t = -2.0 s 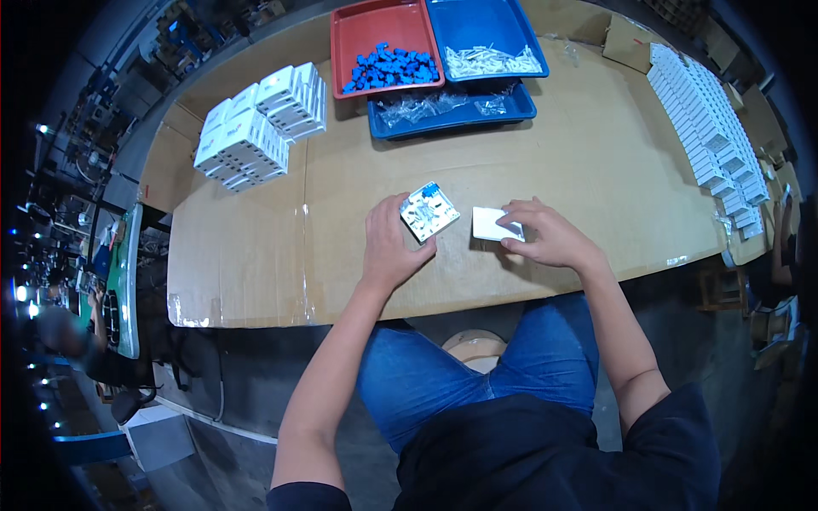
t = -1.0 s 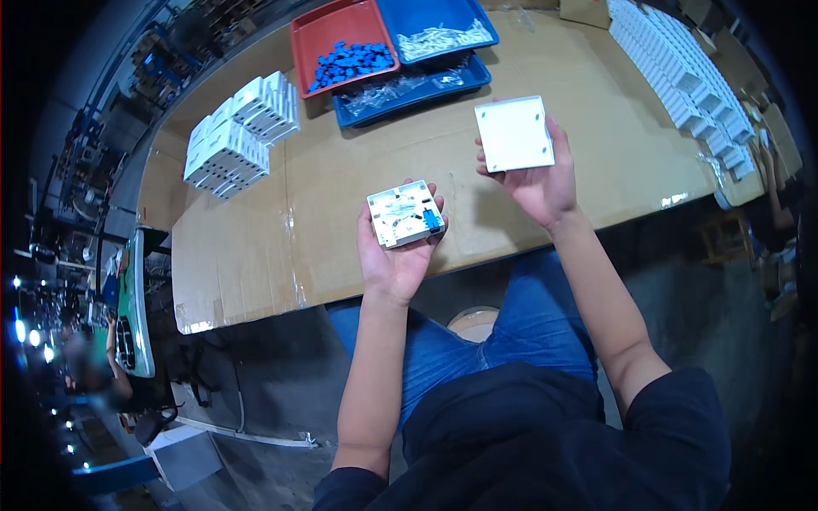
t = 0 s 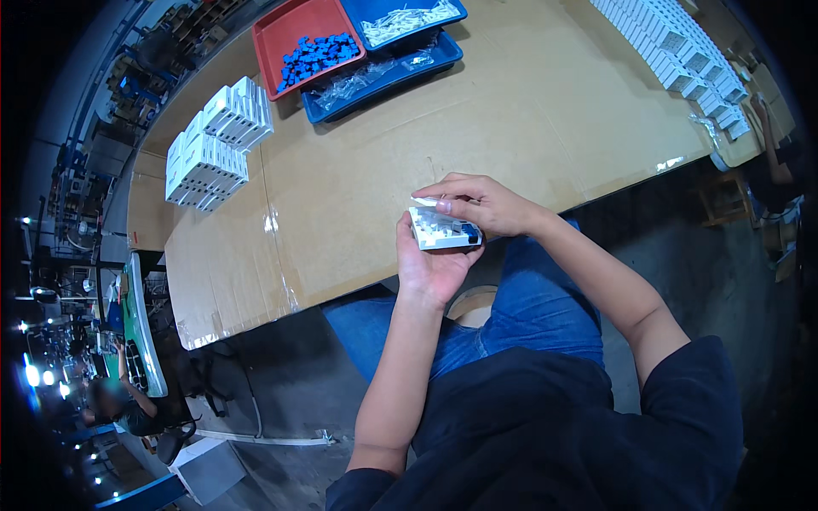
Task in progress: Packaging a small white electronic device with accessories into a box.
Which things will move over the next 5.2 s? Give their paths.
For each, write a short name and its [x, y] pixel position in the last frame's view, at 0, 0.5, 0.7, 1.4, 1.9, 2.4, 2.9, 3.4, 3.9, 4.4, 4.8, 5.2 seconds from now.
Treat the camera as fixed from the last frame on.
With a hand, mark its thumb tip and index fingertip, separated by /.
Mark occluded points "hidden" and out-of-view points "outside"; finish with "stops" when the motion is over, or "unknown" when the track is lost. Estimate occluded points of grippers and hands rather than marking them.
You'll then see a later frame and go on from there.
white device base with blue connector: [442, 229] [445, 232] [446, 233] [445, 232] [425, 239] [435, 282] [431, 275] [434, 240] [433, 228] [430, 227] [445, 262] [434, 308]
white square device lid: [437, 203] [438, 208] [440, 208] [440, 208] [439, 224] [454, 270] [440, 271] [443, 252] [443, 244] [429, 239] [450, 274] [441, 322]
left hand: [414, 213]/[447, 196] [412, 210]/[445, 192] [415, 208]/[446, 194] [417, 206]/[445, 196] [409, 207]/[441, 196] [392, 238]/[448, 208] [399, 242]/[437, 206] [442, 259]/[429, 218] [439, 245]/[431, 217] [409, 245]/[369, 213] [439, 291]/[422, 253] [436, 345]/[412, 300]
right hand: [440, 207]/[420, 198] [431, 214]/[417, 209] [427, 210]/[425, 217] [424, 209]/[431, 221] [436, 236]/[418, 210] [475, 331]/[428, 255] [465, 320]/[419, 257] [470, 238]/[449, 200] [460, 228]/[447, 200] [438, 249]/[441, 213] [459, 285]/[448, 245] [458, 328]/[442, 287]

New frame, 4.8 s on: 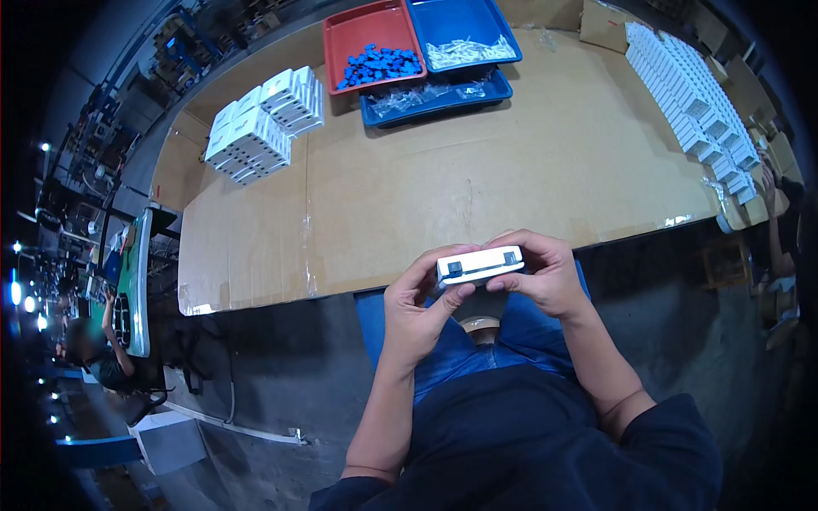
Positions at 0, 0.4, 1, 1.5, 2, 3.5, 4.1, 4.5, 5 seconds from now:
white device base with blue connector: [479, 263] [469, 303] [452, 322] [452, 292] [453, 267] [469, 164] [657, 161] [705, 125] [696, 118]
white square device lid: [482, 275] [472, 316] [457, 335] [456, 305] [456, 277] [465, 165] [654, 158] [704, 123] [695, 115]
left hand: [471, 287]/[461, 252] [468, 329]/[456, 284] [453, 342]/[434, 299] [447, 310]/[433, 270] [446, 281]/[438, 250] [473, 225]/[455, 182] [525, 233]/[524, 206] [523, 235]/[520, 212] [519, 233]/[515, 214]
right hand: [488, 286]/[484, 249] [486, 319]/[481, 278] [474, 328]/[464, 292] [470, 302]/[462, 269] [468, 277]/[461, 249] [459, 208]/[480, 141] [643, 169]/[671, 149] [689, 118]/[717, 127] [679, 109]/[701, 118]

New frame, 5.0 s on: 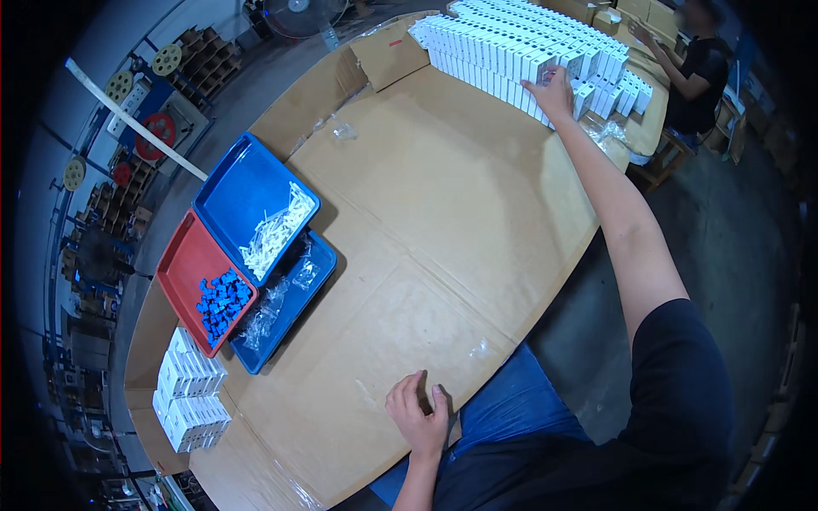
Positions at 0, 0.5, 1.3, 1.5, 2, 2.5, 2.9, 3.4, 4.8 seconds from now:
white square device with logo cover: hidden hidden hidden hidden [164, 369] [178, 343] [129, 354] [132, 399] [362, 460]
left hand: [436, 388]/[421, 375] [438, 384]/[421, 372] [314, 442]/[303, 434] [254, 465]/[245, 460] [261, 470]/[247, 469] [264, 469]/[249, 468] [264, 467]/[249, 466] [263, 466]/[249, 466] [336, 469]/[352, 438]
right hand: [523, 81]/[552, 68] [530, 83]/[549, 71] [417, 358]/[407, 348] [321, 358]/[313, 346] [153, 357]/[153, 348] [174, 365]/[177, 345] [133, 355]/[128, 344] [129, 396]/[119, 374] [373, 496]/[334, 465]

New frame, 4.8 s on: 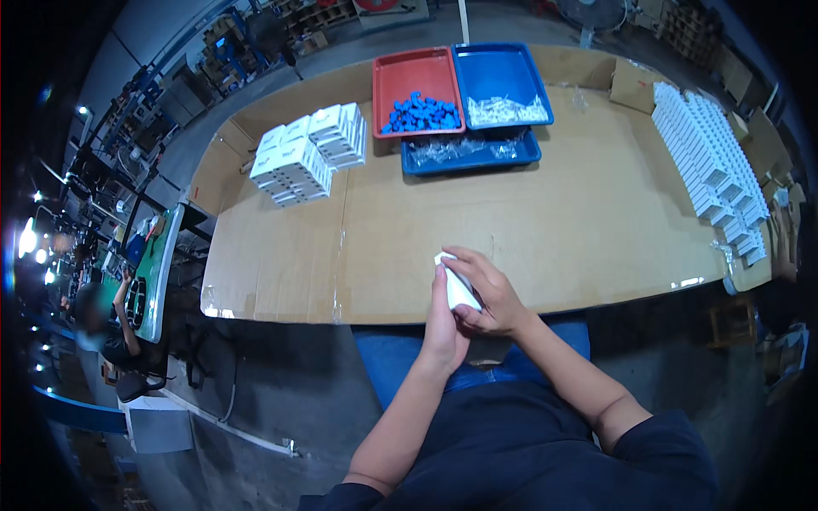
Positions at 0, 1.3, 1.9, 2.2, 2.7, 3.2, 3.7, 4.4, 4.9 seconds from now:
white square device with logo cover: [458, 284] [474, 241] [458, 236] [460, 238] [464, 257] [496, 292] [485, 280] [489, 284] [476, 276]
left hand: [436, 270]/[465, 262] [453, 229]/[481, 232] [445, 226]/[467, 231] [449, 230]/[472, 232] [447, 246]/[477, 246] [479, 280]/[507, 275] [482, 277]/[475, 250] [487, 290]/[475, 247] [480, 285]/[459, 239]
right hand: [453, 311]/[449, 261] [461, 262]/[465, 218] [457, 249]/[448, 212] [465, 253]/[452, 211] [464, 292]/[463, 227] [490, 333]/[494, 263] [495, 312]/[496, 271] [505, 306]/[499, 271] [507, 282]/[487, 257]

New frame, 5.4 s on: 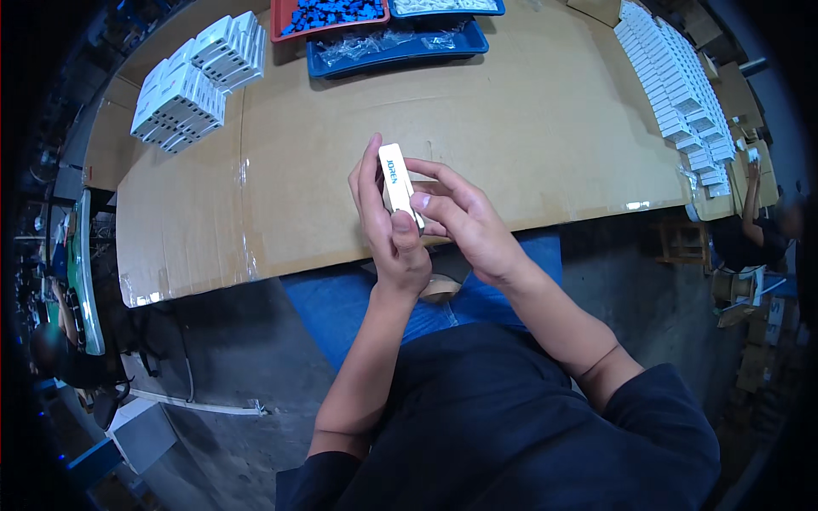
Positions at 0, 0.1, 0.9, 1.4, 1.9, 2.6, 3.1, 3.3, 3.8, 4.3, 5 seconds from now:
white square device with logo cover: [400, 189] [396, 188] [382, 192] [379, 146] [406, 170] [428, 211] [403, 192] [406, 194] [397, 202] [395, 196] [379, 189]
left hand: [410, 212]/[373, 142] [402, 210]/[369, 147] [375, 204]/[361, 152] [399, 176]/[350, 118] [352, 151]/[408, 137] [374, 191]/[432, 175] [369, 189]/[405, 165] [377, 184]/[412, 170] [380, 190]/[410, 191] [397, 195]/[373, 156] [347, 209]/[353, 150]
right hand: [414, 200]/[403, 169] [407, 198]/[397, 168] [393, 194]/[383, 163] [400, 143]/[385, 133] [405, 215]/[384, 131] [437, 265]/[418, 172] [439, 233]/[425, 175] [430, 234]/[423, 185] [425, 227]/[417, 190] [434, 213]/[417, 181] [399, 241]/[398, 183]

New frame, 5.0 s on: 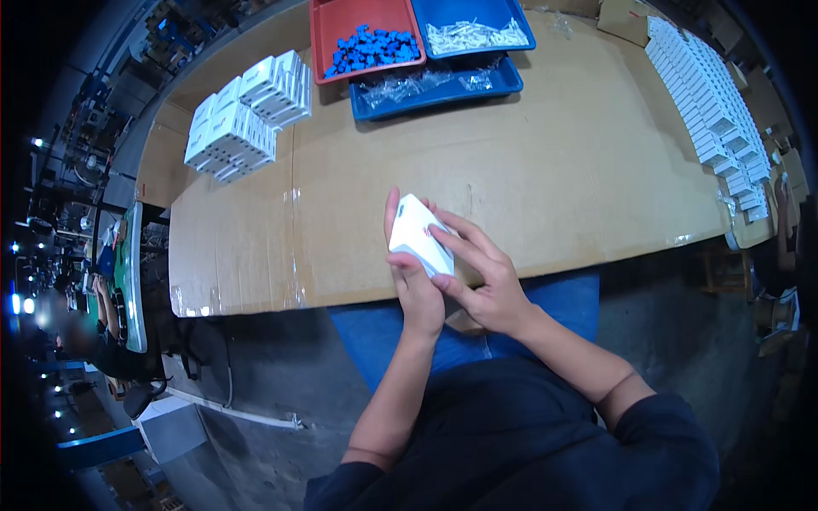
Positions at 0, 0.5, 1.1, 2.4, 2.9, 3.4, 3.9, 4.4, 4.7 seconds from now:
white square device with logo cover: [419, 239] [432, 239] [426, 240] [436, 219] [446, 223] [442, 188] [415, 174] [419, 162] [408, 167]
left hand: [388, 260]/[396, 199] [411, 267]/[414, 200] [421, 275]/[392, 203] [438, 247]/[407, 191] [408, 202]/[455, 199] [412, 199]/[447, 192] [402, 169]/[428, 170] [408, 154]/[434, 157] [398, 165]/[423, 163]
right hand: [436, 286]/[436, 233] [453, 278]/[444, 234] [465, 236]/[445, 217] [456, 224]/[443, 211] [448, 258]/[433, 196] [448, 203]/[433, 174] [437, 202]/[424, 164] [437, 184]/[429, 154] [428, 186]/[422, 157]

